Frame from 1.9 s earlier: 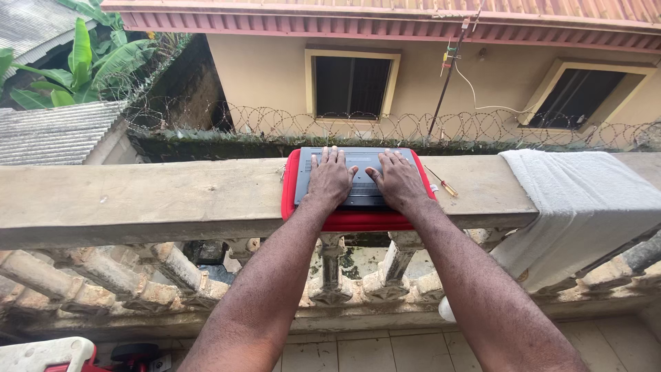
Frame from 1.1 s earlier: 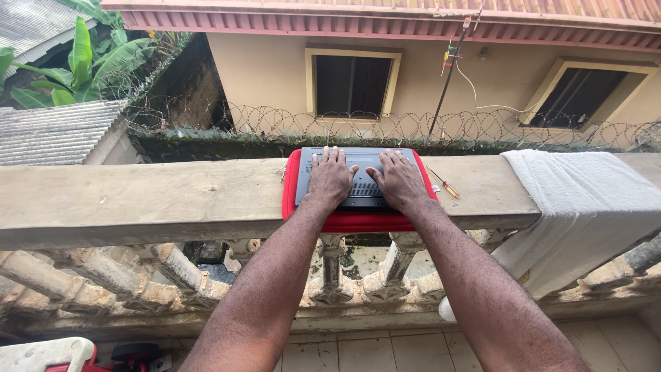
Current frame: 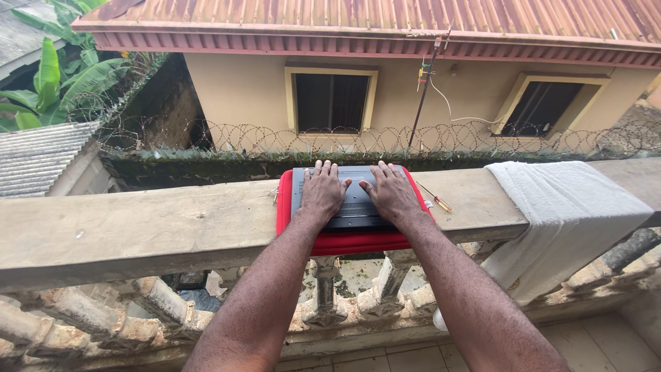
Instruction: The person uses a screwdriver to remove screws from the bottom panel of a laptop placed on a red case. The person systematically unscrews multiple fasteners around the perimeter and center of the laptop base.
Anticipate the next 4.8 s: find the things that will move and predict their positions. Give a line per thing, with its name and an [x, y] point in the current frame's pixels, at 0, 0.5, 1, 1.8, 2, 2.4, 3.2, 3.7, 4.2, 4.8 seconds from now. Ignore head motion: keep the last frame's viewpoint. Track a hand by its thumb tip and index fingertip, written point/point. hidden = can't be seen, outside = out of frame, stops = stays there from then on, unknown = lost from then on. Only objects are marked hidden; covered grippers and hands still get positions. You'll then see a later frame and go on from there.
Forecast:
small screwdriver with amber handle: [436, 199] [436, 199] [436, 199] [436, 199] [436, 199] [438, 200] [401, 193] [366, 180] [363, 160] [313, 181]
left hand: [350, 180]/[333, 163] [349, 183]/[335, 166] [356, 189]/[343, 174] [358, 181]/[352, 173] [367, 181]/[363, 176] [399, 195]/[396, 184] [397, 198]/[397, 180] [355, 184]/[355, 177] [361, 208]/[346, 172] [308, 211]/[305, 207]
right hand: [361, 183]/[375, 167] [369, 185]/[384, 172] [372, 186]/[375, 176] [445, 194]/[443, 181] [445, 204]/[446, 190] [438, 207]/[438, 194] [410, 206]/[408, 196] [367, 181]/[364, 183] [356, 155]/[364, 163] [303, 168]/[311, 176]

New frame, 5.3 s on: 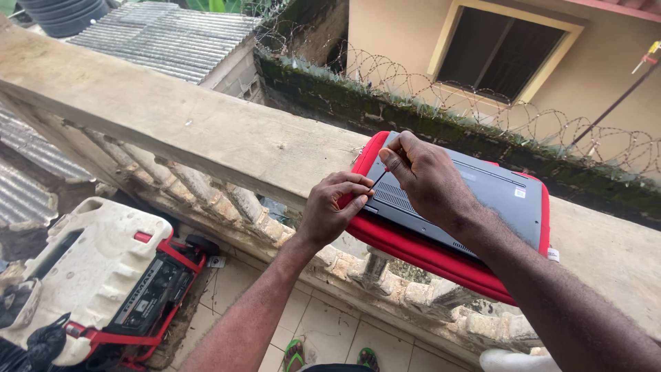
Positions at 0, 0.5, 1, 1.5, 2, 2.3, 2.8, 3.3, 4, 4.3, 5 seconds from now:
small screwdriver with amber handle: [386, 172] [373, 176] [364, 175] [365, 174] [365, 174] [365, 174] [361, 174] hidden hidden hidden hidden
right hand: [384, 154]/[394, 162] [369, 158]/[384, 169] [364, 159]/[377, 168] [365, 160]/[378, 170] [366, 161]/[378, 172] [365, 162]/[382, 177] [357, 168]/[361, 156] [351, 171]/[356, 147] [354, 165]/[363, 165] [357, 162]/[370, 166] [345, 169]/[359, 166]

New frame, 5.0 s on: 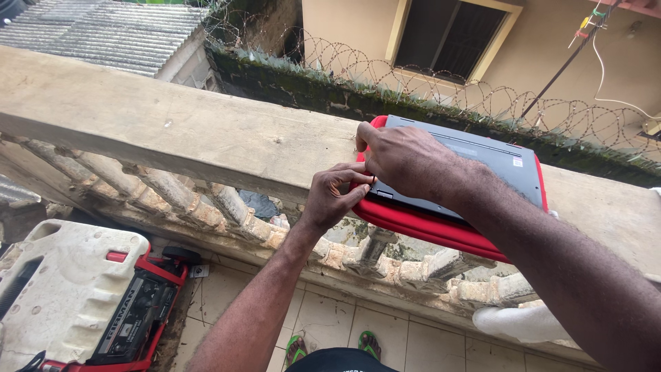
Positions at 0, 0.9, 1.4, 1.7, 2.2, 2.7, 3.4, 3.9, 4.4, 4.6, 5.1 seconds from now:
small screwdriver with amber handle: hidden hidden hidden hidden [441, 70] [423, 122] [390, 167] [388, 168] [388, 167] [388, 168] [375, 165]
left hand: [365, 188]/[371, 180] [365, 185]/[369, 179] [373, 172]/[370, 170] [376, 161]/[375, 162] [367, 106]/[376, 113] [386, 137]/[389, 132] [372, 182]/[376, 160] stops
right hand: [360, 155]/[370, 151] [357, 149]/[371, 154] [348, 150]/[368, 148] [365, 146]/[369, 154] [467, 41]/[447, 54] [423, 113]/[429, 121] [390, 158]/[395, 154] [385, 159]/[392, 157] [387, 156]/[393, 155] [387, 157]/[393, 155] [366, 149]/[373, 142]

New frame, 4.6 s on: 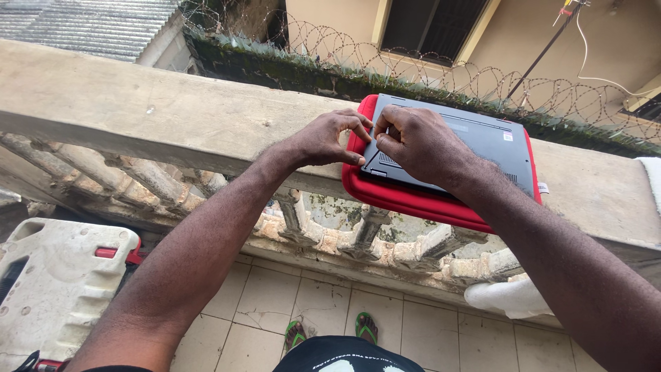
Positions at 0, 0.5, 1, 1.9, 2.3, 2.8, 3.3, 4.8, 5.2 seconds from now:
small screwdriver with amber handle: [379, 150] [365, 147] [368, 146] [365, 148] [366, 147] [363, 149] [371, 138] [368, 146] [364, 149]
left hand: [363, 167]/[365, 144] [364, 168]/[363, 140] [364, 169]/[373, 134] [363, 169]/[369, 129] [363, 170]/[372, 132] [363, 169]/[371, 126] [360, 172]/[363, 145] [361, 170]/[363, 144] [362, 170]/[371, 132]
right hand: [377, 139]/[383, 137] [356, 130]/[363, 124] [358, 127]/[371, 133] [357, 123]/[374, 129] [360, 125]/[367, 124] [354, 127]/[346, 86] [365, 123]/[373, 115] [358, 126]/[358, 110] [353, 130]/[358, 127]

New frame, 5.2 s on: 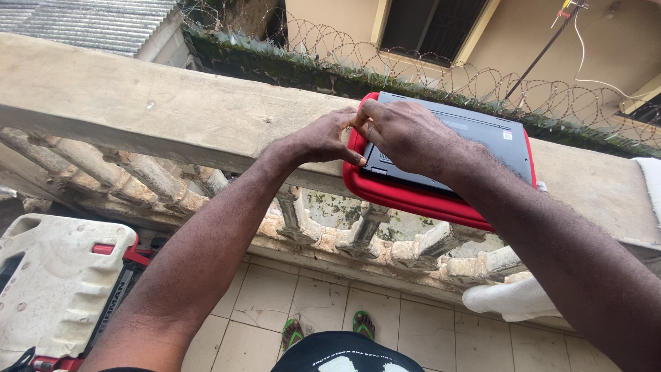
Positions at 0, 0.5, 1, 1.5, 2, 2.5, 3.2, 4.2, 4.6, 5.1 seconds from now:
right hand: [356, 125]/[361, 123] [362, 127]/[363, 124] [357, 123]/[372, 130] [362, 125]/[370, 130] [358, 126]/[375, 129] [362, 125]/[362, 122] stops

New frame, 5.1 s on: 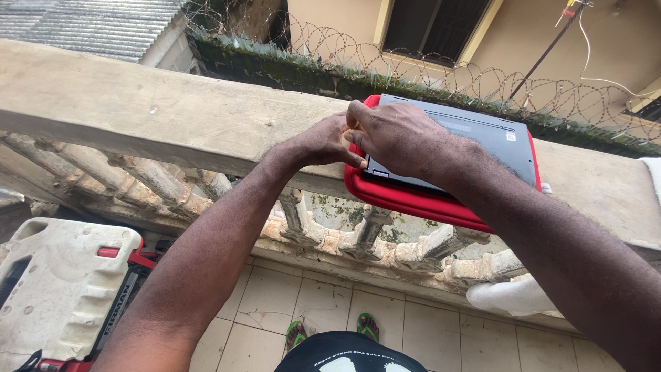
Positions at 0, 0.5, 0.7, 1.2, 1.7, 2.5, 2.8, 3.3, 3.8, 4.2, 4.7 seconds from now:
left hand: [365, 170]/[371, 126] [365, 170]/[372, 124] [364, 170]/[373, 120] [366, 172]/[371, 131] [362, 169]/[372, 128] [365, 171]/[370, 127] [365, 172]/[370, 129] [365, 171]/[373, 130] [366, 170]/[368, 124] [365, 171]/[369, 124] [365, 172]/[370, 140]
right hand: [355, 135]/[365, 128] [359, 135]/[367, 131] [358, 133]/[366, 127] [356, 137]/[358, 121] [360, 137]/[366, 125] [355, 135]/[363, 127] [356, 133]/[361, 123] [359, 137]/[368, 126] [356, 139]/[358, 123] [347, 140]/[349, 118] [361, 137]/[368, 126]

